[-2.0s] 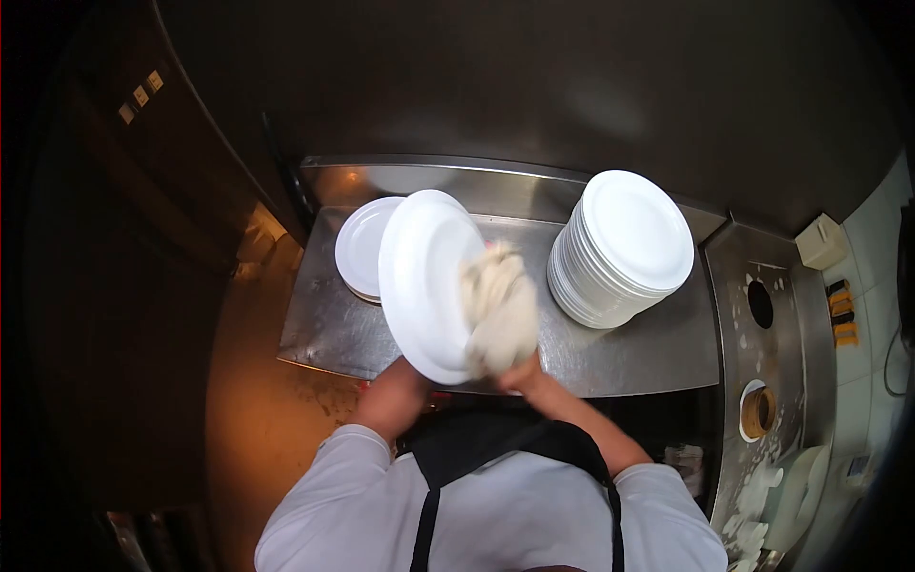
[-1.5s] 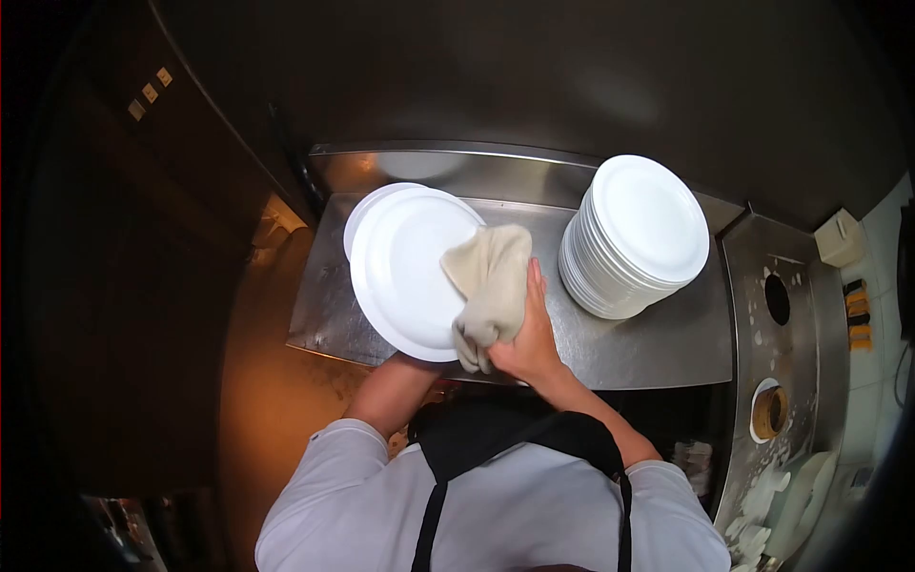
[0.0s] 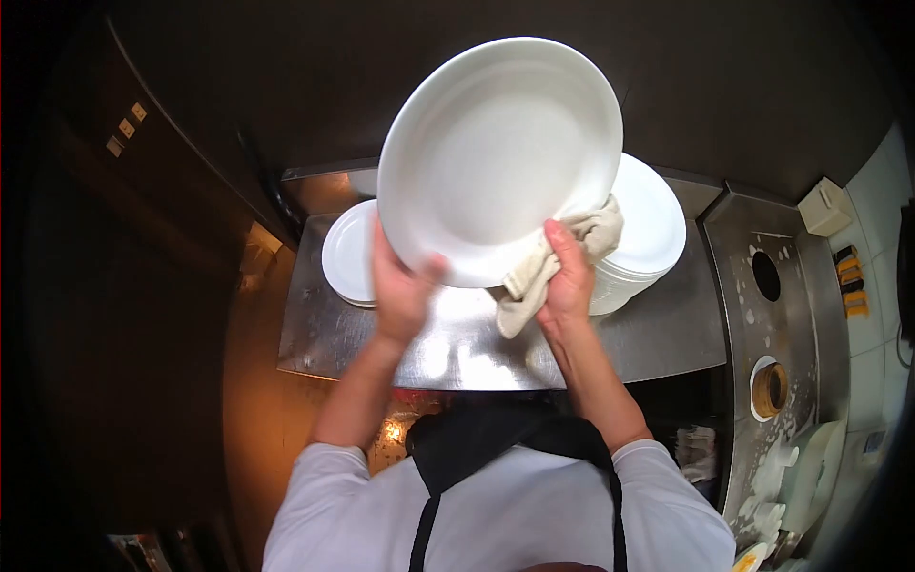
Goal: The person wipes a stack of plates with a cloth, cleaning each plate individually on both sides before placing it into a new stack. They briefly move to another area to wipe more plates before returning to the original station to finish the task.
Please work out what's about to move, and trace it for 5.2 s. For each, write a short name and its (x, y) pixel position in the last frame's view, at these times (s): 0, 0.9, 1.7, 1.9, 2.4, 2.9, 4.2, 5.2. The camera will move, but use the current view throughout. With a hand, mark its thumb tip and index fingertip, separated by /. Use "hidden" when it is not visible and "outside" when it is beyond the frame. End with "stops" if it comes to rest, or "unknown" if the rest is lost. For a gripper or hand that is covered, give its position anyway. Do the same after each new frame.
beige cloth: (550, 262) (409, 284) (625, 268) (665, 267) (613, 214) (622, 155) (589, 226) (649, 237)
white plate: (500, 162) (459, 359) (353, 268) (366, 257) (368, 249) stops
white plate: (643, 214) (643, 214) (643, 214) (643, 214) (643, 214) (643, 214) (643, 214) (622, 207)
left hand: (434, 235)/(405, 188) (410, 335)/(420, 316) (336, 292)/(327, 288) (347, 282)/(331, 281) (472, 280)/(451, 261) (626, 277)/(620, 244) (621, 274)/(566, 202) (586, 178)/(574, 166)
right hand: (544, 229)/(547, 215) (436, 287)/(416, 251) (612, 288)/(632, 269) (667, 285)/(680, 269) (627, 248)/(616, 202) (631, 179)/(630, 145) (604, 271)/(583, 213) (664, 248)/(668, 213)

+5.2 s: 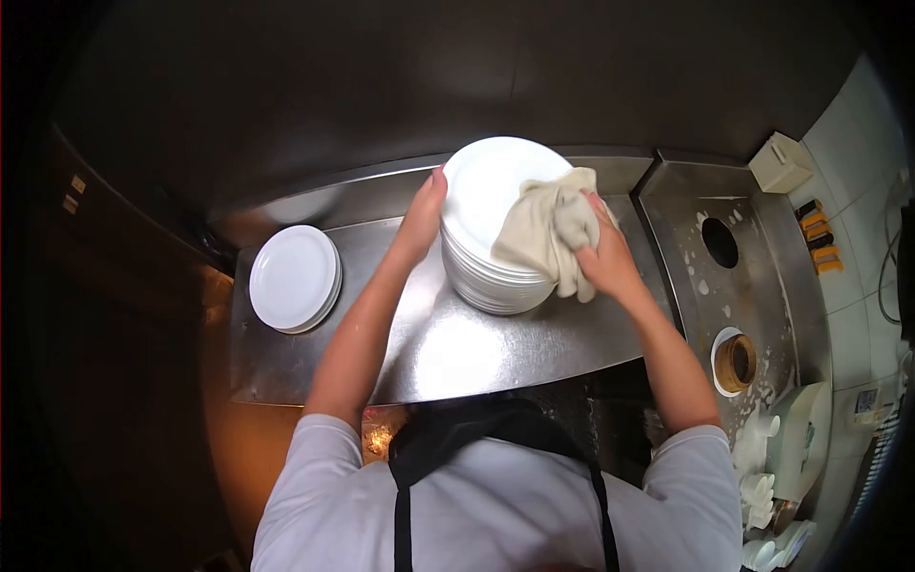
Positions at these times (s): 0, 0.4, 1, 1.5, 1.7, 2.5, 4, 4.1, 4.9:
beige cloth: (550, 229) (581, 174) (453, 162) (345, 339) (297, 322) (380, 358) (494, 237) (493, 240) (538, 208)
white plate: (509, 203) (532, 173) (402, 228) (337, 311) (357, 398) (350, 280) (295, 322) (289, 319) (290, 275)
left hand: (461, 180)/(457, 167) (488, 135)/(475, 130) (431, 182)/(448, 198) (351, 278)/(377, 292) (344, 295)/(370, 309) (320, 232)/(328, 251) (274, 347)/(278, 339) (271, 345)/(275, 337) (408, 319)/(398, 298)
right hand: (567, 239)/(572, 199) (592, 183)/(614, 148) (449, 220)/(440, 193) (333, 379)/(336, 303) (313, 358)/(315, 278) (358, 380)/(365, 316) (490, 240)/(518, 204) (494, 241)/(522, 204) (554, 229)/(542, 176)

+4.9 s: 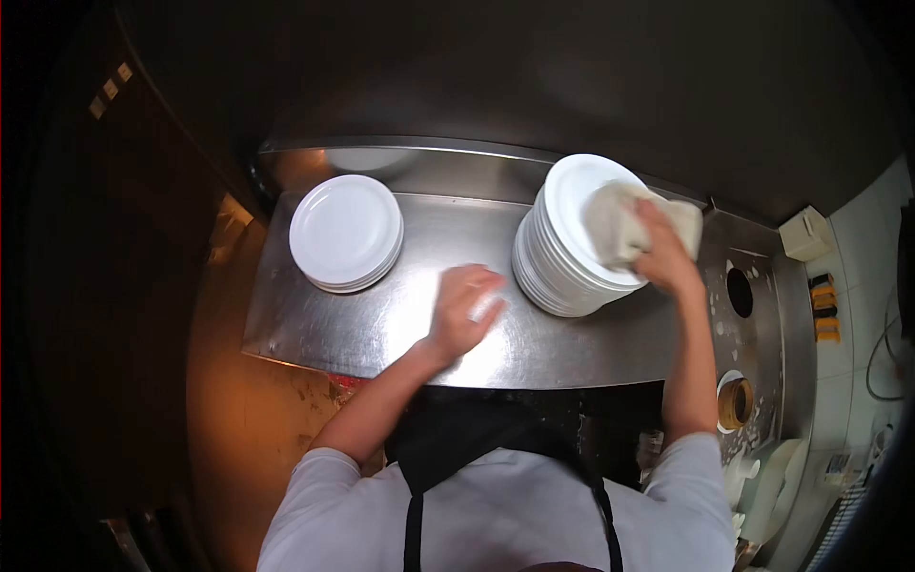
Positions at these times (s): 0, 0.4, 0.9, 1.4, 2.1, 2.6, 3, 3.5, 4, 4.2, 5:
beige cloth: (629, 225) (592, 269) (593, 265) (558, 247) (718, 208) (533, 289) (476, 299) (426, 346) (502, 313) (564, 236) (409, 307)
white plate: (596, 219) (596, 219) (596, 219) (596, 219) (637, 183) (442, 219) (416, 291) (405, 261) (442, 244) (487, 191) (470, 354)
left hand: (494, 301)/(494, 278) (592, 275)/(522, 201) (590, 270)/(543, 198) (573, 233)/(557, 197) (624, 144)/(595, 142) (504, 208)/(515, 230) (447, 256)/(467, 278) (428, 259)/(449, 282) (418, 191)/(413, 214) (415, 170)/(385, 142) (423, 309)/(432, 278)
right hand: (639, 247)/(639, 197) (615, 285)/(604, 234) (618, 284)/(607, 234) (583, 265)/(566, 209) (707, 228)/(714, 216) (497, 347)/(519, 274) (457, 354)/(457, 294) (418, 404)/(424, 310) (467, 349)/(485, 290) (557, 234)/(560, 215) (439, 292)/(424, 250)

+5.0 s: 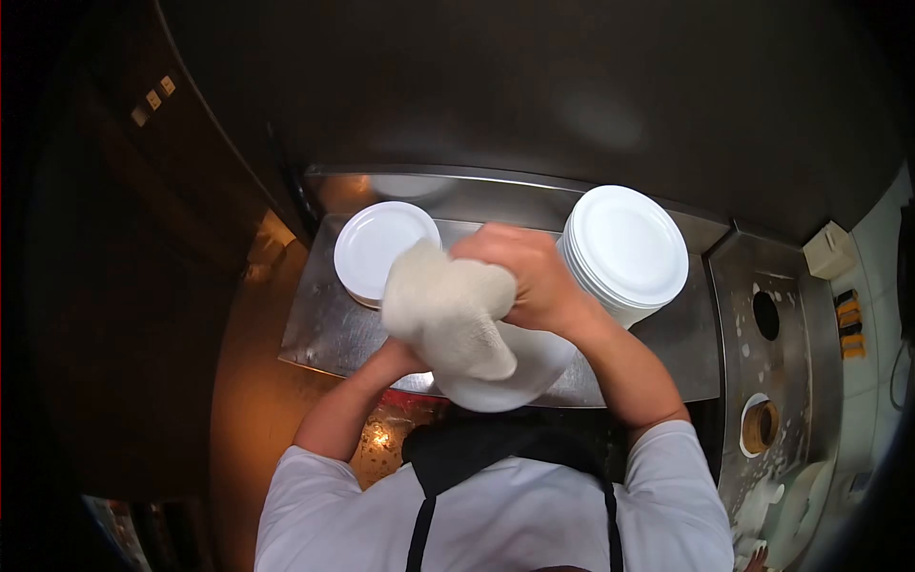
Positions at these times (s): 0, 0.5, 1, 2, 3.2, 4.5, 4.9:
beige cloth: (448, 307) (672, 251) (654, 216) (660, 270) (714, 232) (366, 351) (268, 365)
white plate: (500, 365) (371, 279) (386, 247) stops
white plate: (629, 245) (629, 245) (629, 245) (629, 245) (661, 206) (323, 378) (276, 412)
left hand: (459, 320)/(468, 292) (352, 304)/(342, 289) (438, 280)/(391, 266) (625, 303)/(571, 217) (627, 162)/(606, 171) (275, 350)/(300, 346) (224, 400)/(238, 391)
right hand: (474, 297)/(463, 258) (674, 261)/(684, 242) (653, 241)/(668, 211) (665, 295)/(666, 251) (714, 251)/(732, 225) (360, 367)/(357, 349) (285, 400)/(284, 391)

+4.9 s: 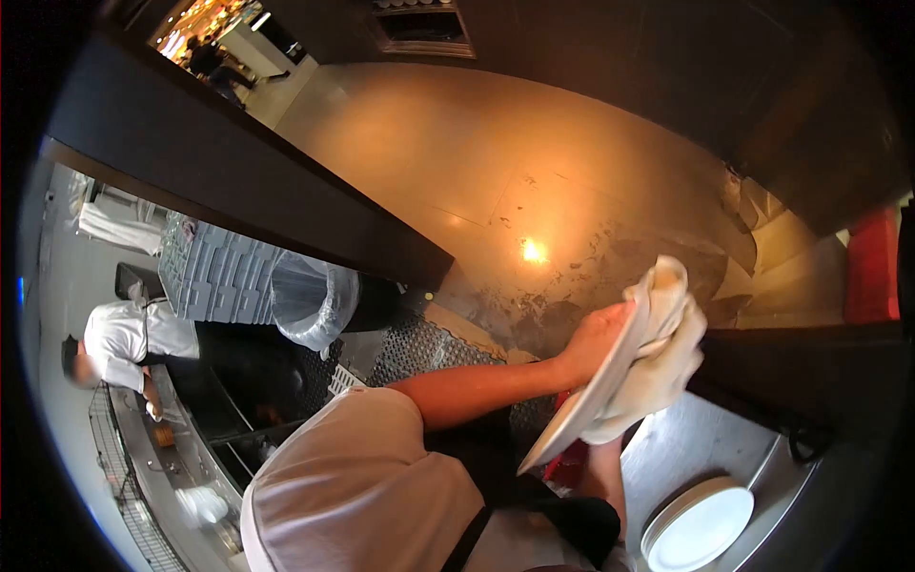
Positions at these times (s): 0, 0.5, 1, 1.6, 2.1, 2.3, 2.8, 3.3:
beige cloth: (658, 357) (677, 430) (689, 508) outside outside outside outside hidden
white plate: (593, 383) (654, 332) (734, 463) outside (703, 519) (703, 515) (692, 522) (705, 530)
left hand: (630, 302)/(639, 324) (653, 246)/(647, 262) (663, 513)/(686, 482) outside (702, 510)/(715, 495) (708, 502)/(721, 484) (709, 500)/(724, 467) (730, 500)/(724, 471)
right hand: (605, 395)/(618, 379) (658, 380)/(669, 364) (699, 516)/(713, 491) outside outside unknown

